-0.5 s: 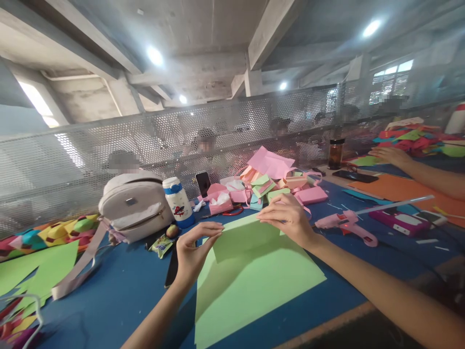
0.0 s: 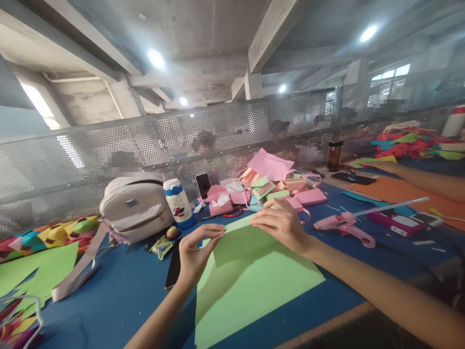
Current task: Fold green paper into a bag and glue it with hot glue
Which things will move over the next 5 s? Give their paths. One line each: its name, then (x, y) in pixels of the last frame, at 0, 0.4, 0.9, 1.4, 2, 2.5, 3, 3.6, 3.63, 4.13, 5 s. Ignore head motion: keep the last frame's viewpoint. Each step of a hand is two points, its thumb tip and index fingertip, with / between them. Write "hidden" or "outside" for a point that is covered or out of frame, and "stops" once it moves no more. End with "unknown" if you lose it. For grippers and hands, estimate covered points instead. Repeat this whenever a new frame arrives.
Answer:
folded light green paper: (243, 240) (238, 244) (240, 241) (243, 240) (250, 236) (253, 242) (258, 248) (256, 269) (256, 271) (253, 271) (243, 256)
left hand: (221, 235)/(223, 238) (224, 236)/(225, 239) (220, 233)/(220, 238) (214, 228)/(215, 230) (210, 219)/(211, 219) (248, 210)/(253, 215) (229, 226)/(231, 231) (211, 236)/(209, 244) (211, 237)/(208, 246) (204, 247)/(205, 253) (220, 220)/(216, 231)
right hand: (254, 222)/(251, 225) (238, 230)/(236, 229) (244, 222)/(244, 224) (269, 209)/(270, 211) (277, 201)/(279, 206) (260, 205)/(259, 206) (268, 203)/(268, 209) (275, 206)/(280, 212) (275, 207)/(280, 213) (270, 221)/(275, 225) (266, 225)/(263, 223)

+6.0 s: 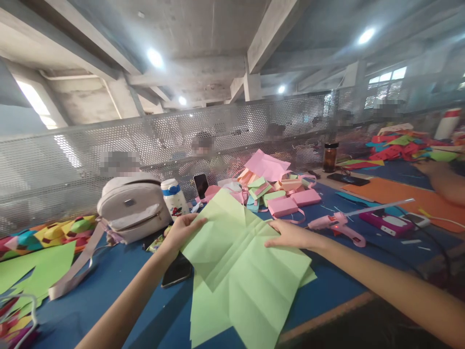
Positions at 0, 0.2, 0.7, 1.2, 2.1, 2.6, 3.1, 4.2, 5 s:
folded light green paper: (242, 260) (248, 267) (254, 283) (256, 296) (257, 298) (252, 281) (254, 269) stops
left hand: (209, 220)/(209, 226) (210, 229)/(206, 215) (232, 249)/(233, 243) (233, 258)/(237, 265) (226, 296)/(209, 261) (258, 337)/(254, 297) (241, 279)/(255, 267) (206, 333)/(209, 291) (214, 340)/(206, 299)
right hand: (264, 245)/(259, 236) (269, 245)/(263, 237) (266, 241)/(258, 243) (269, 254)/(263, 259) (292, 295)/(281, 249) outside/(258, 287) (275, 273)/(261, 266) (337, 342)/(311, 284) (318, 302)/(317, 286)

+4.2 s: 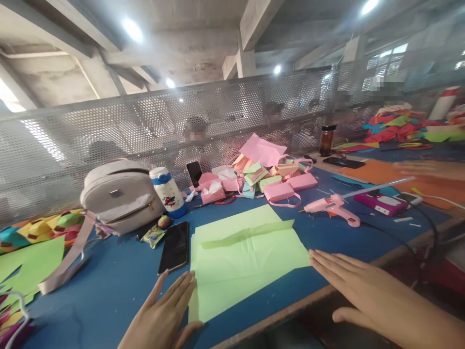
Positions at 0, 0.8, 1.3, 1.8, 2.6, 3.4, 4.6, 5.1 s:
folded light green paper: (249, 253) (251, 252) (255, 254) (245, 223) (245, 226) (241, 236) (218, 222) (228, 215)
left hand: (204, 318)/(205, 278) (212, 323)/(203, 286) (241, 250)/(237, 255) (225, 219)/(220, 218) (219, 216)/(218, 216) (221, 220)/(216, 218) (210, 223)/(211, 218) (226, 222)/(236, 219)
right hand: (330, 315)/(307, 264) (313, 281)/(313, 266) (246, 237)/(243, 231) (250, 199)/(245, 195) (249, 204)/(242, 196) (246, 213)/(237, 205) (236, 233)/(229, 219) (233, 236)/(233, 236)

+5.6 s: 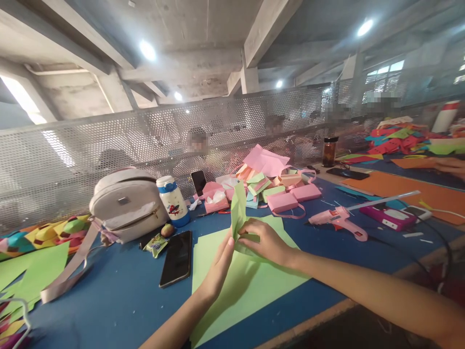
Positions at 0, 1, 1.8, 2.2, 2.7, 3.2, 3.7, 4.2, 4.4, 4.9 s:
left hand: (234, 237)/(242, 223) (240, 245)/(251, 228) (245, 248)/(255, 242) (245, 244)/(250, 241) (238, 234)/(245, 236) (241, 243)/(248, 245) (247, 247)/(241, 221) (242, 246)/(244, 231) (243, 244)/(240, 223) (225, 237)/(230, 230)
right hand: (238, 240)/(238, 240) (242, 239)/(236, 235) (243, 238)/(235, 236) (242, 237)/(235, 237) (245, 230)/(231, 224) (239, 242)/(230, 240) (247, 227)/(247, 230) (247, 227)/(248, 229) (246, 230)/(246, 233) (255, 210)/(260, 207)

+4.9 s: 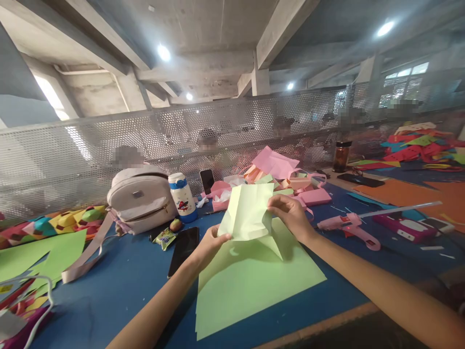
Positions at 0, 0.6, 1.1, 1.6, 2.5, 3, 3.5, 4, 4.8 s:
folded light green paper: (251, 217) (249, 222) (249, 219) (249, 222) (245, 222) (248, 221) (247, 224) stops
left hand: (233, 234)/(238, 228) (238, 246)/(239, 230) (232, 234)/(240, 235) (227, 228)/(236, 229) (224, 226)/(215, 208) (249, 243)/(247, 220) (253, 245)/(232, 213) (252, 247)/(240, 218) (242, 236)/(248, 229)
right hand: (265, 210)/(269, 207) (268, 208)/(272, 207) (270, 208)/(273, 208) (273, 207)/(275, 208) (255, 236)/(256, 237) (250, 234)/(252, 236) (249, 235)/(251, 237) (250, 233)/(252, 235) (247, 232)/(248, 232)

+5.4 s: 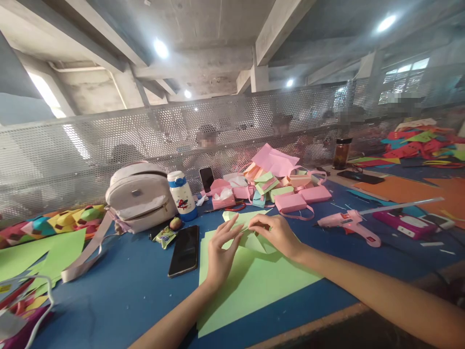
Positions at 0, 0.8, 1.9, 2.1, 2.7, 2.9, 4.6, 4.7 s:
folded light green paper: (248, 231) (252, 231) (250, 223) (250, 223) (250, 225) (250, 226) (245, 220) (245, 221)
pink hot glue gun: (350, 221) (350, 221) (350, 221) (350, 221) (350, 221) (350, 221) (336, 220) (330, 221)
left hand: (242, 233)/(246, 224) (249, 247)/(250, 232) (251, 240)/(222, 215) (250, 239)/(221, 215) (253, 242)/(226, 214) (255, 246)/(235, 211) (249, 243)/(227, 208) (250, 244)/(228, 209)
right hand: (249, 227)/(250, 230) (252, 230)/(255, 231) (254, 225)/(256, 226) (253, 226)/(255, 228) (252, 226)/(255, 227) (251, 227)/(254, 228) (340, 229)/(339, 238) (332, 235)/(341, 248)

